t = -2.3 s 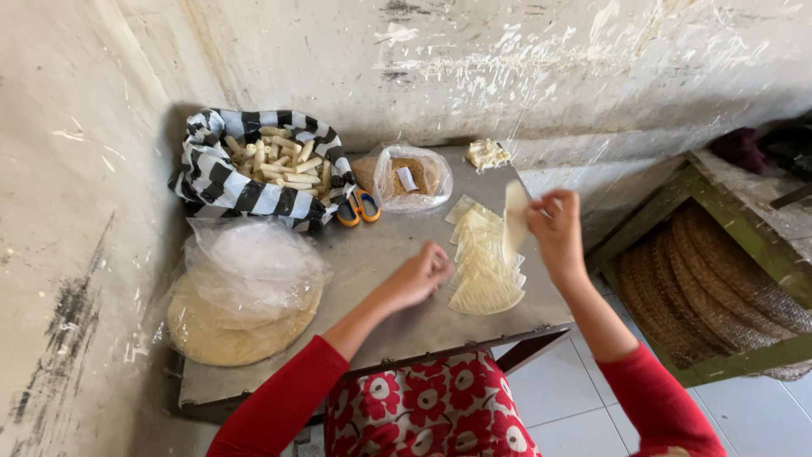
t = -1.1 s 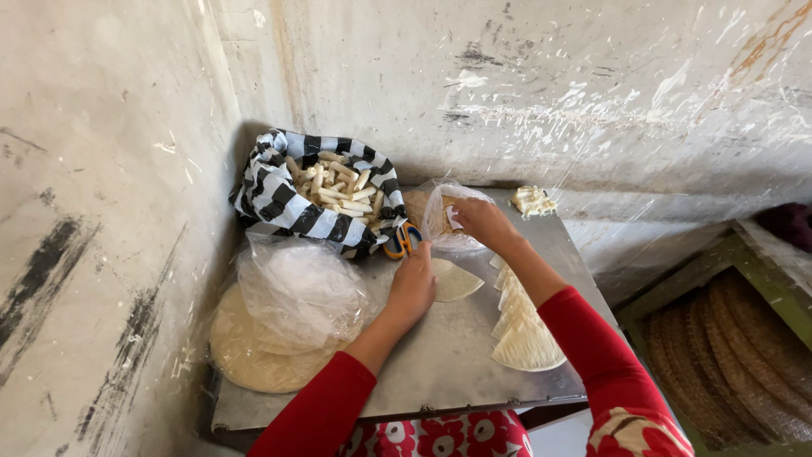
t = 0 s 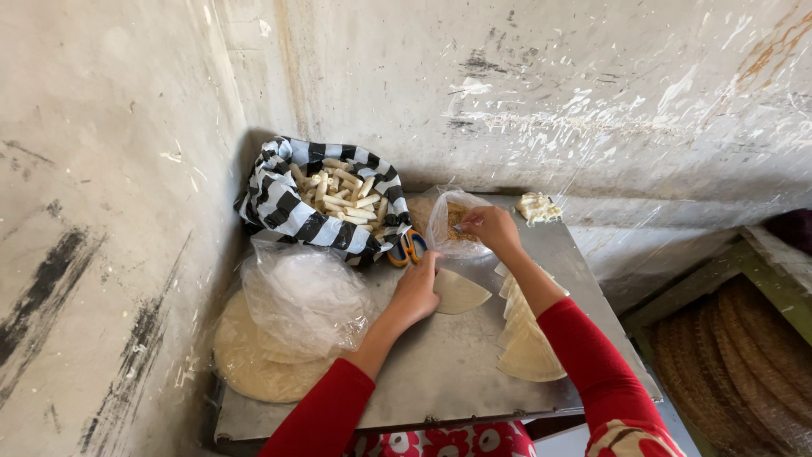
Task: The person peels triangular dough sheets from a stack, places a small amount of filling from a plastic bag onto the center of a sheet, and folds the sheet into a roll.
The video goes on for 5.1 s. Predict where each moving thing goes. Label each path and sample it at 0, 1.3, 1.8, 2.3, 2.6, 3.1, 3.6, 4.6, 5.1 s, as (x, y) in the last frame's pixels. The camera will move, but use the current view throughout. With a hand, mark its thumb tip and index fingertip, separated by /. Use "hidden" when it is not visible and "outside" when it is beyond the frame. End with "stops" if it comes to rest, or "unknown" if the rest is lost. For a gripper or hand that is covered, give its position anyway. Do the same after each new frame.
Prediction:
left hand: (434, 295)/(439, 257) (439, 301)/(429, 274) (447, 306)/(440, 273) (449, 317)/(439, 287) (447, 314)/(446, 295) (450, 290)/(441, 287) (448, 292)/(445, 288) (442, 284)/(438, 283) (439, 302)/(426, 274)
right hand: (463, 228)/(465, 222) (483, 296)/(467, 284) (478, 231)/(478, 215) (474, 292)/(483, 280) (463, 293)/(465, 265) (455, 291)/(455, 261) (460, 288)/(460, 283) (461, 287)/(458, 281) (466, 307)/(457, 296)

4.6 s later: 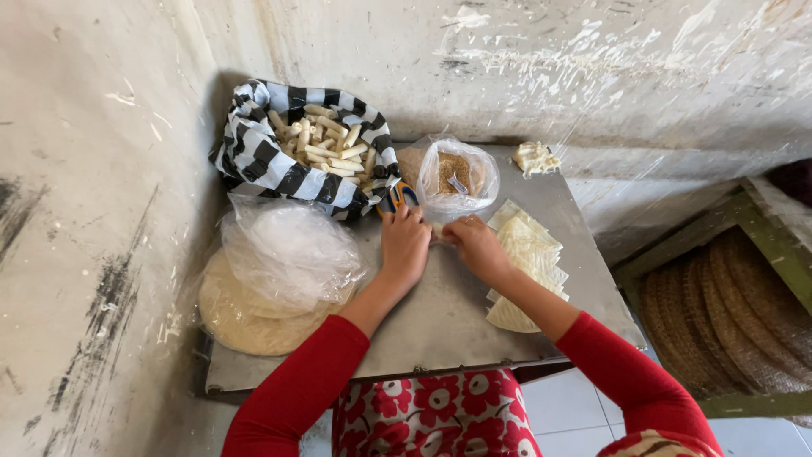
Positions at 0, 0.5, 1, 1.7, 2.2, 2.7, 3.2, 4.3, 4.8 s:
triangular dough sheet: (438, 232) (439, 256) (437, 239) (275, 99) stops
triangular dough sheet: hidden hidden hidden (488, 310) (455, 269) (450, 244) stops
small folded paper scoop: (457, 184) (457, 184) (457, 184) (457, 184) (453, 174) (456, 178) (450, 177) (428, 210) (435, 229)
left hand: (430, 235)/(426, 235) (427, 254)/(413, 225) (414, 208)/(410, 186) (471, 311)/(450, 292) (437, 258)/(429, 251) (428, 246)/(420, 230) (421, 244)/(415, 221) (428, 212)/(427, 206) (426, 225)/(425, 224)
right hand: (450, 238)/(447, 232) (455, 258)/(445, 247) (456, 252)/(429, 219) (453, 146)/(454, 137) (468, 176)/(468, 170) (470, 169)/(468, 169) (460, 174)/(457, 170) (437, 213)/(441, 209) (443, 223)/(437, 219)

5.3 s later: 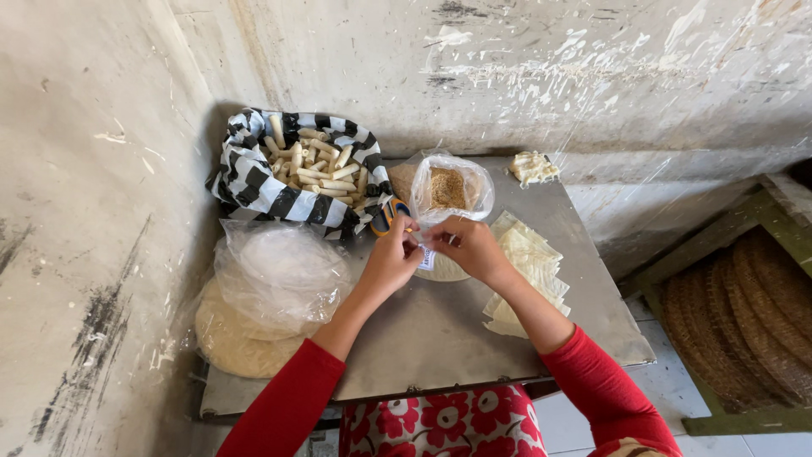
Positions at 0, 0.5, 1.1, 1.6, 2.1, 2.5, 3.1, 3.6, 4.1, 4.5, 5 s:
triangular dough sheet: (445, 269) (445, 269) (445, 269) (445, 269) (445, 269) (445, 269) (441, 265) (442, 261) (439, 260) (434, 254) (434, 252)
small folded paper scoop: (425, 253) (435, 247) (458, 192) (440, 189) (455, 197) (452, 251) (448, 185) (454, 197) stops
left hand: (425, 249)/(415, 231) (424, 244)/(431, 239) (420, 260)/(403, 247) (416, 263)/(406, 256) (420, 263)/(409, 247) (423, 268)/(411, 244) (427, 273)/(417, 242) (429, 284)/(423, 257) (426, 276)/(425, 265) (432, 268)/(424, 260) (429, 266)/(425, 257)
right hand: (431, 248)/(426, 229) (450, 241)/(442, 232) (472, 187)/(470, 182) (453, 186)/(451, 185) (473, 196)/(468, 194) (462, 246)/(457, 240) (457, 175)/(458, 169) (464, 258)/(475, 254) (441, 258)/(442, 251) (440, 260)/(439, 252) (439, 266)/(444, 257)

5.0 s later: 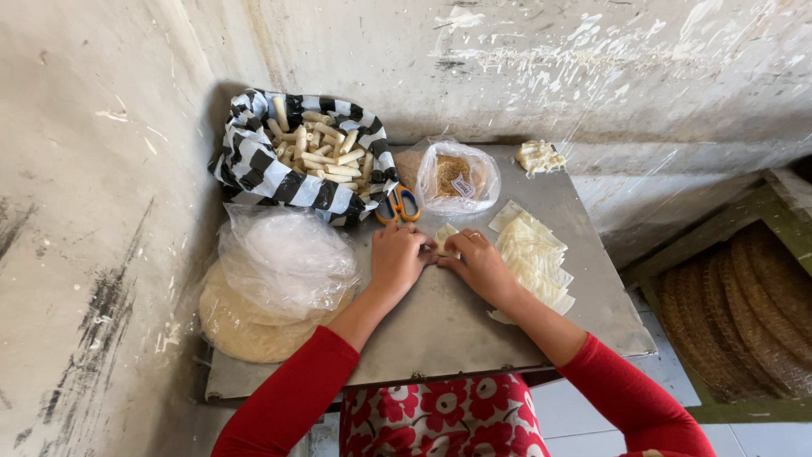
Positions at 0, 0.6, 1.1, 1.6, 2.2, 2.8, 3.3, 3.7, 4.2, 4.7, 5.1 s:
triangular dough sheet: (443, 242) (443, 243) (443, 266) (434, 247) hidden hidden hidden hidden hidden hidden hidden
black-and-white striped bag of rolls: (304, 155) (304, 155) (304, 155) (304, 155) (304, 155) (304, 155) (304, 155) (309, 158) (297, 143) (276, 139) (284, 154)
left hand: (436, 256)/(432, 248) (437, 253)/(433, 249) (438, 271)/(425, 268) (419, 224)/(415, 203) (444, 245)/(444, 230) (272, 268)/(286, 226) (254, 286)/(259, 244) (259, 294)/(263, 263) (257, 304)/(260, 269) (260, 302)/(261, 268) (263, 306)/(265, 272)
right hand: (446, 257)/(451, 248) (447, 257)/(451, 249) (453, 263)/(452, 257) (459, 253)/(429, 225) (424, 204)/(420, 191) (371, 212)/(364, 205) (363, 238)/(355, 231) (384, 212)/(382, 201) (352, 159)/(342, 147) (337, 120)/(318, 112) (356, 167)/(335, 156)

